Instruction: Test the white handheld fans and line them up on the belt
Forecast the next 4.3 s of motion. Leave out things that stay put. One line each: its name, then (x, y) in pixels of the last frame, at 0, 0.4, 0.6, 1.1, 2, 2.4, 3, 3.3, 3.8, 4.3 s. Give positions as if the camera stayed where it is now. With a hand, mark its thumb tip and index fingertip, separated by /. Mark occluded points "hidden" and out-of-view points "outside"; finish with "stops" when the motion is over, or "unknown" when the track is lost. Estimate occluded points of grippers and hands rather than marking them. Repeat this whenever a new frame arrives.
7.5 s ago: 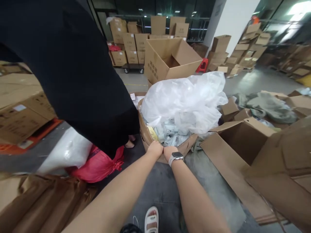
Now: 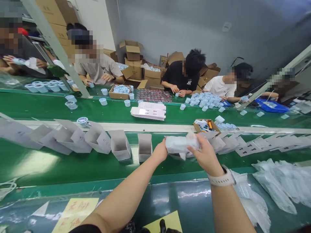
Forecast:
white handheld fan in plastic bag: (182, 144) (212, 169) (212, 179) (210, 182) (216, 185) (223, 179) (218, 167) (231, 177) (236, 184) (235, 186)
left hand: (172, 146)/(169, 142) (175, 141)/(170, 135) (203, 172)/(199, 165) (222, 198)/(204, 170) (228, 204)/(212, 178) (214, 179)/(205, 162) (230, 182)/(213, 162) (245, 197)/(224, 167) (251, 203)/(226, 174) (264, 218)/(226, 176)
right hand: (186, 143)/(187, 136) (221, 175)/(227, 165) (224, 189)/(215, 188) (233, 201)/(208, 197) (233, 208)/(215, 207) (245, 186)/(231, 180) (234, 179)/(218, 186) (249, 189)/(231, 199) (270, 213)/(241, 212) (262, 211)/(237, 212)

